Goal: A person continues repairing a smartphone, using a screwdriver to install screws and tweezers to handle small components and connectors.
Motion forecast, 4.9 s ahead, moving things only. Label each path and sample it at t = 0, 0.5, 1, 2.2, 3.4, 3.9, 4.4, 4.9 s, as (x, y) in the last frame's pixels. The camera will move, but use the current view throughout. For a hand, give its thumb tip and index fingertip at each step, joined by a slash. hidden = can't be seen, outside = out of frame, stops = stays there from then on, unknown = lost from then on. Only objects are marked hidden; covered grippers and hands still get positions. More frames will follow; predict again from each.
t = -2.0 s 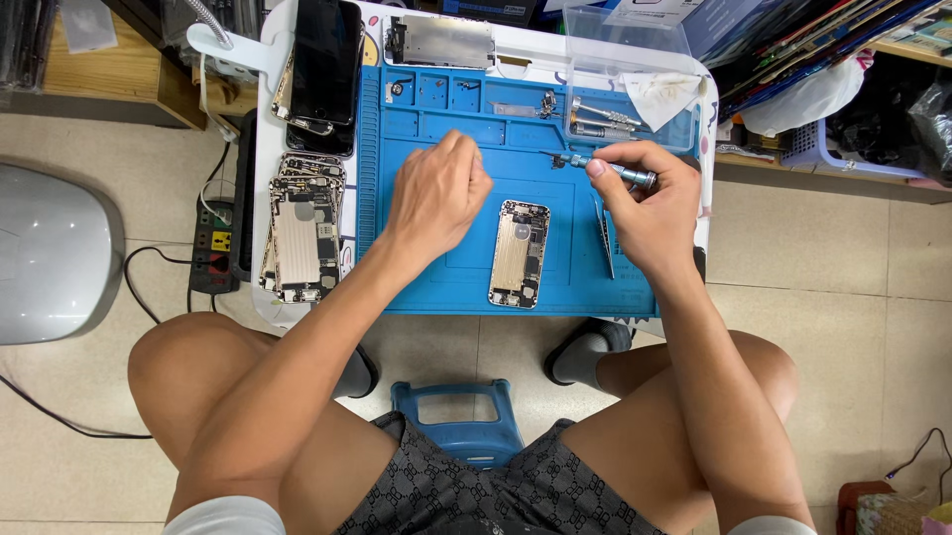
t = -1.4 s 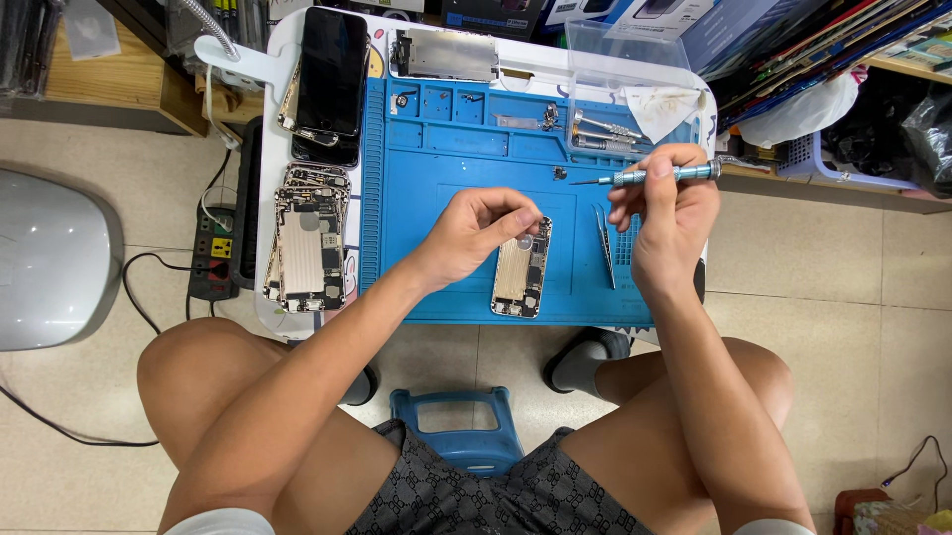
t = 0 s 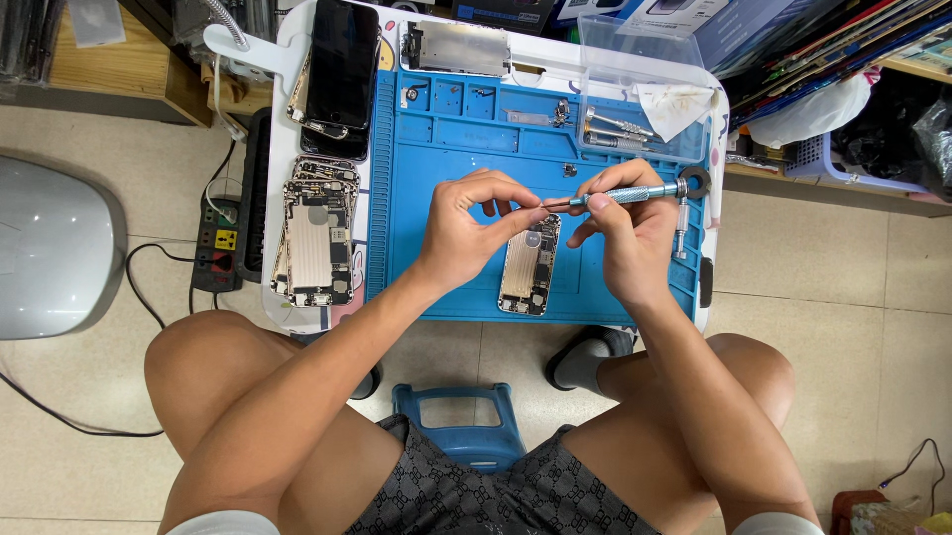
blue precision screwdriver: (620, 196) (616, 198) (615, 198) (560, 201) (555, 203) (552, 194) stops
left hand: (546, 213)/(540, 207) (546, 212)/(542, 207) (547, 215)/(539, 194) (523, 264)/(516, 223) (522, 264)/(514, 224) (524, 265)/(512, 227) (522, 266)/(512, 225) (523, 268)/(519, 218)
right hand: (589, 193)/(592, 193) (586, 196)/(590, 197) (586, 194)/(590, 194) (539, 205)/(539, 201) (537, 207)/(537, 204) (530, 197)/(533, 197) (528, 201)/(539, 160) (533, 190)/(536, 188)

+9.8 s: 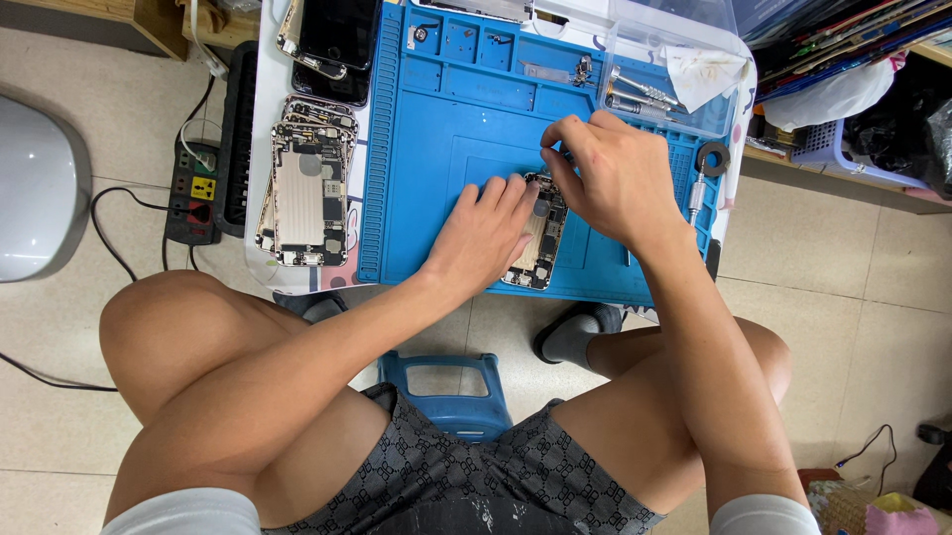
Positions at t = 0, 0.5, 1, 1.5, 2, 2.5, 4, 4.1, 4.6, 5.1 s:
blue precision screwdriver: (565, 156) (565, 158) (567, 159) (565, 160) (564, 160) (574, 158) (657, 150) (656, 148) (656, 150) (645, 155)
left hand: (529, 238)/(532, 186) (529, 238)/(531, 187) (529, 238)/(532, 185) (529, 237)/(531, 186) (529, 238)/(530, 186) (530, 236)/(535, 184) (437, 46)/(434, 37) (437, 44)/(438, 39) (456, 64)/(446, 51) (447, 105)/(460, 122)
right hand: (552, 148)/(551, 142) (550, 149)/(552, 143) (551, 151)/(555, 146) (550, 151)/(553, 147) (546, 152)/(547, 145) (558, 156)/(562, 146) (652, 133)/(658, 130) (649, 134)/(656, 131) (648, 136)/(654, 131) (639, 141)/(647, 134)

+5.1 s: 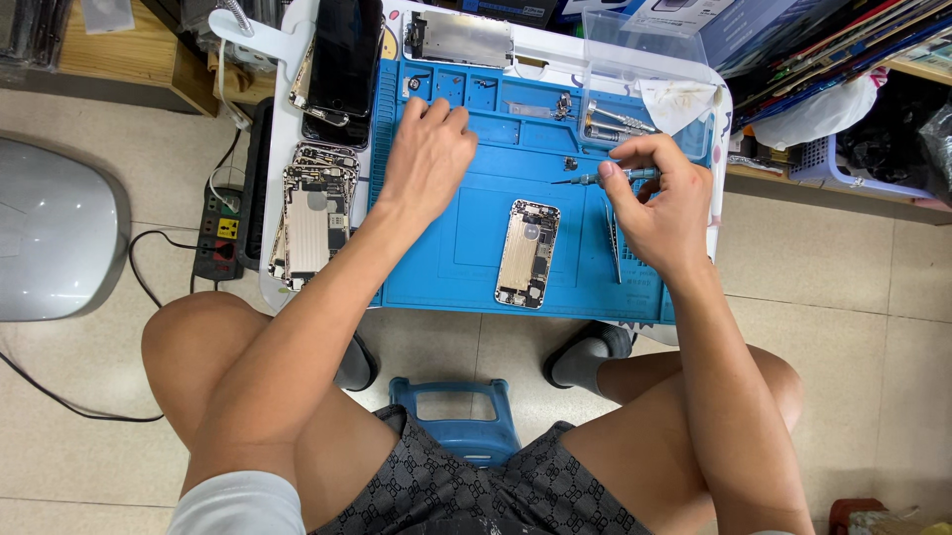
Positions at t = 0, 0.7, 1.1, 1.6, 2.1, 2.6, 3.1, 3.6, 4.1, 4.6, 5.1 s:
blue precision screwdriver: (614, 177) (608, 181) (603, 178) (596, 181) (597, 185) (595, 183) (599, 180) (596, 190) (595, 192) (597, 189) (609, 184)
left hand: (439, 143)/(451, 157) (449, 144)/(458, 154) (451, 146)/(457, 148) (446, 152)/(458, 158) (455, 144)/(456, 146) (475, 156)/(477, 164) (510, 185)/(522, 198) (521, 188)/(531, 196) (521, 189)/(533, 196) (527, 195)/(538, 192) (535, 203)/(539, 200)
right hand: (608, 165)/(614, 158) (599, 171)/(606, 162) (589, 170)/(599, 163) (574, 179)/(589, 149) (573, 183)/(588, 156) (576, 181)/(573, 182) (575, 172)/(570, 172) (572, 182)/(566, 181) (570, 184)/(565, 184) (573, 177)/(569, 181) (601, 172)/(586, 181)

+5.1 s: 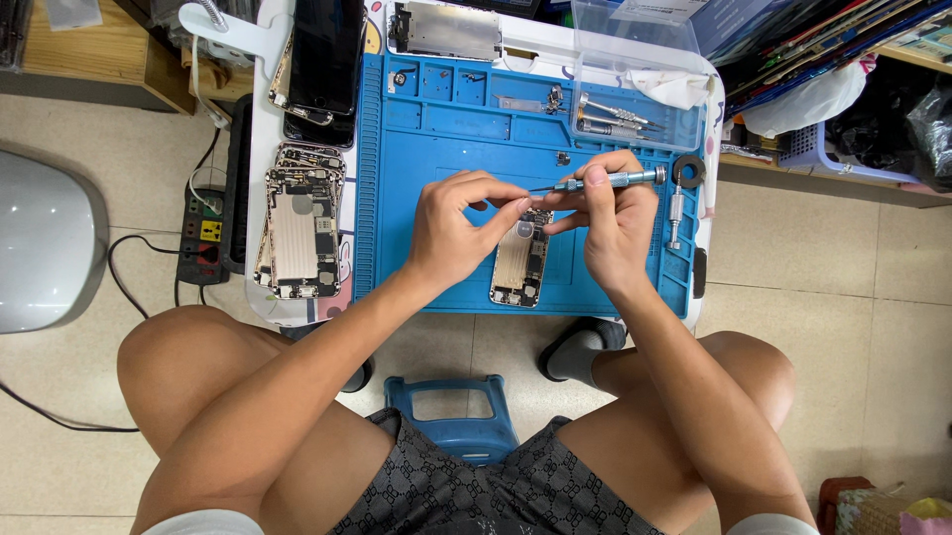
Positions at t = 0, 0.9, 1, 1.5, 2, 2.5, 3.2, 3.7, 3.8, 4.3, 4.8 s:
blue precision screwdriver: (604, 181) (594, 188) (593, 188) (593, 185) (555, 184) (548, 185) (546, 184) (543, 186) (542, 185) (538, 184) (530, 178)
left hand: (528, 202)/(532, 199) (520, 204)/(528, 203) (520, 204)/(528, 203) (519, 228)/(511, 197) (504, 258)/(501, 223) stops
right hand: (595, 169)/(579, 178) (577, 177)/(569, 190) (577, 176)/(569, 189) (577, 173)/(569, 186) (530, 181)/(536, 190) (524, 184)/(529, 189) (523, 184)/(527, 189) (523, 188)/(527, 192) (520, 189)/(527, 192) (511, 189)/(531, 147) (522, 171)/(522, 173)

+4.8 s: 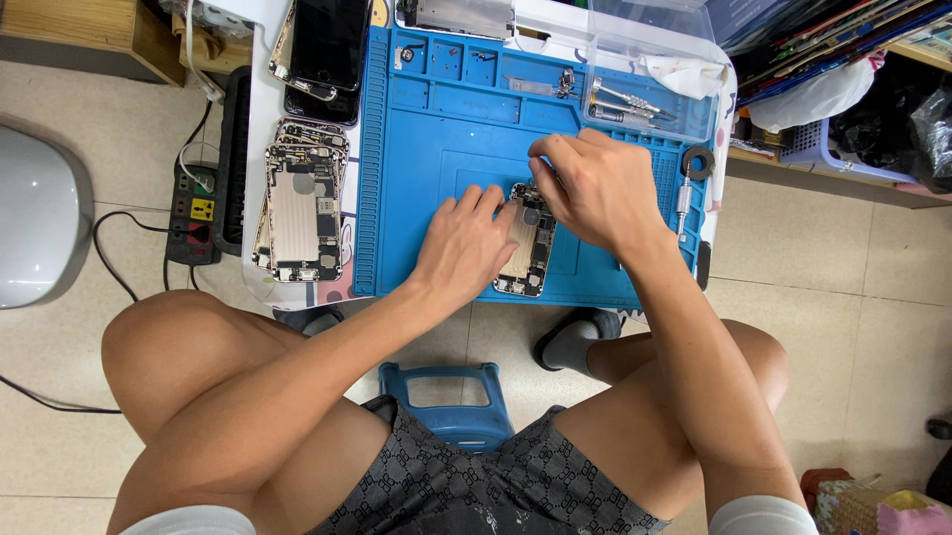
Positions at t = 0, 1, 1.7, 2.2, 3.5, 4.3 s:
blue precision screwdriver: (544, 163) hidden hidden hidden (596, 168) (692, 171)
left hand: (510, 245)/(508, 211) (515, 251)/(516, 208) (516, 249)/(515, 209) (518, 248)/(513, 210) (523, 254)/(518, 198) (470, 136)/(471, 137)
right hand: (537, 156)/(537, 158) (540, 160)/(542, 163) (533, 164)/(530, 155) (530, 168)/(530, 161) (598, 151)/(591, 142) (684, 147)/(675, 159)

